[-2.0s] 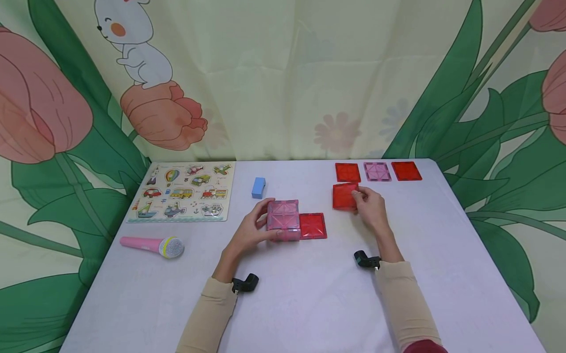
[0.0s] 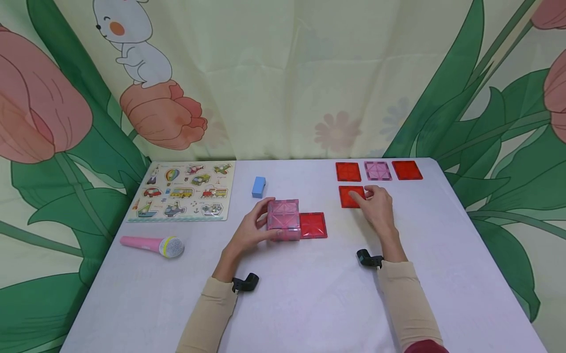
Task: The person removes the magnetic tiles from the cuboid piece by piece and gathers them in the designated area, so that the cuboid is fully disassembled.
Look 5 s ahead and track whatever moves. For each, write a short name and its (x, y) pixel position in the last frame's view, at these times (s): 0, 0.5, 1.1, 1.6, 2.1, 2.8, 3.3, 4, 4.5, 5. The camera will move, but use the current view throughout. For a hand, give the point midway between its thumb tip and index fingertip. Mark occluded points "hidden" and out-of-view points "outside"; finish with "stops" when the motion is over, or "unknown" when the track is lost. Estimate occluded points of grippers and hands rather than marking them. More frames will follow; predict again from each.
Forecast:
red square magnetic tile: (313, 226) (313, 226) (313, 226) (313, 226) (313, 225) (312, 224) (312, 223) (316, 214) (328, 200) (353, 185)
right hand: (362, 190) (348, 191) (331, 202) (323, 214) (322, 224) (321, 226) (323, 223) (326, 208) (343, 196) (369, 182)

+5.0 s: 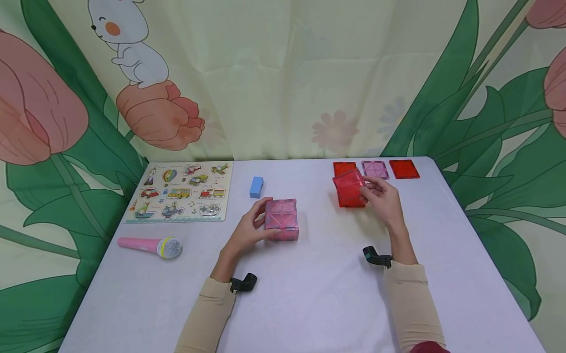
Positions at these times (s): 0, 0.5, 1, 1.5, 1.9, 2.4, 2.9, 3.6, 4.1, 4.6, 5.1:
red square magnetic tile: (350, 184) (373, 182) (382, 188) (383, 193) stops
right hand: (366, 182) (392, 179) (401, 185) (402, 192) (396, 196) (392, 200) (393, 198) (389, 188) (368, 182) (344, 187) (315, 200)

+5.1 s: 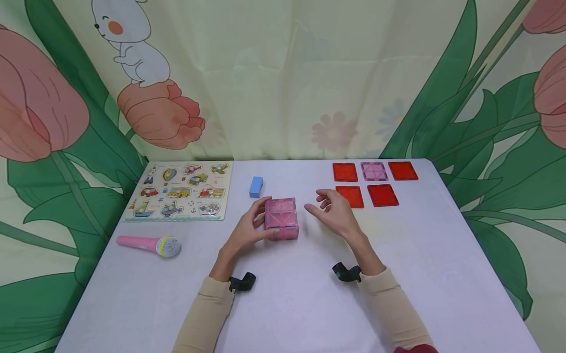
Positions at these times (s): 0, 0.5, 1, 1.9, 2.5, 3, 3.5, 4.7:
pink square magnetic tile: (280, 213) (280, 213) (280, 213) (280, 210) (288, 198) (313, 187) (348, 182) (416, 181)
right hand: (314, 200) (296, 217) (294, 214) (293, 210) (302, 202) (326, 191) (361, 183) (432, 180)

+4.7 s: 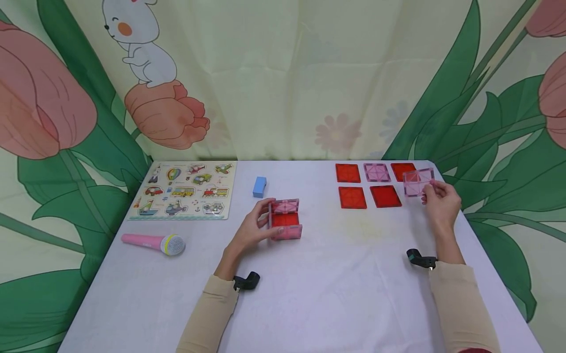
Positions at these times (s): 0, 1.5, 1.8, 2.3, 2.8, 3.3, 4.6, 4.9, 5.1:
pink square magnetic tile: (419, 182) (418, 194) stops
right hand: (436, 182) (427, 199) (427, 200) (426, 191) (412, 185) (386, 183) (320, 207) (308, 217) (303, 224)

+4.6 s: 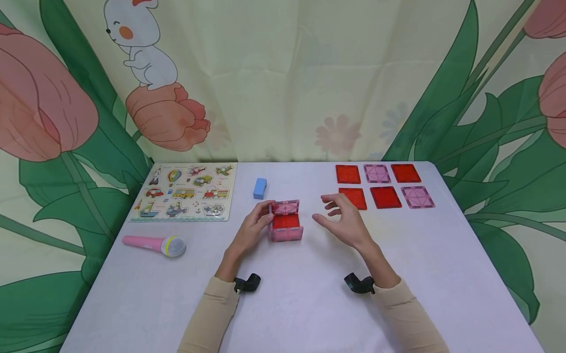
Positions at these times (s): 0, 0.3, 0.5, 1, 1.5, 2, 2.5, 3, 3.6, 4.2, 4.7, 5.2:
pink square magnetic tile: (287, 234) (287, 234) (287, 234) (286, 235) (287, 236) (289, 237) (294, 238) (316, 232) (341, 226) (355, 225) (360, 226) (361, 226)
right hand: (320, 208) (309, 218) (303, 225) (298, 234) (298, 237) (300, 240) (304, 239) (325, 227) (351, 217) (368, 213) (372, 216) (373, 219)

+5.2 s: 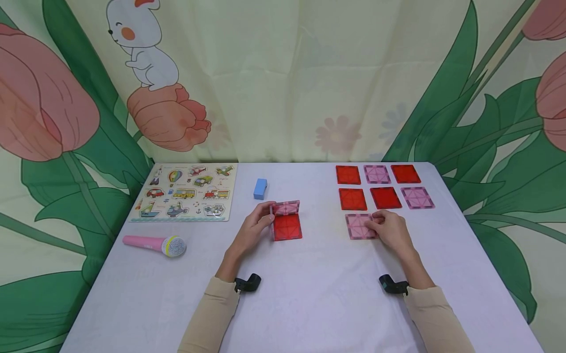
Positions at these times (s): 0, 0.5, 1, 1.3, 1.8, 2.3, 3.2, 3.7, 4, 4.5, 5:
pink square magnetic tile: (286, 208) (286, 208) (286, 208) (286, 208) (286, 208) (286, 208) (285, 208) (286, 207) (287, 203) (295, 196) (322, 196)
right hand: (373, 220) (374, 221) (369, 211) (359, 206) (330, 201) (305, 201) (293, 211) (294, 209) (295, 208) (305, 201) (331, 200)

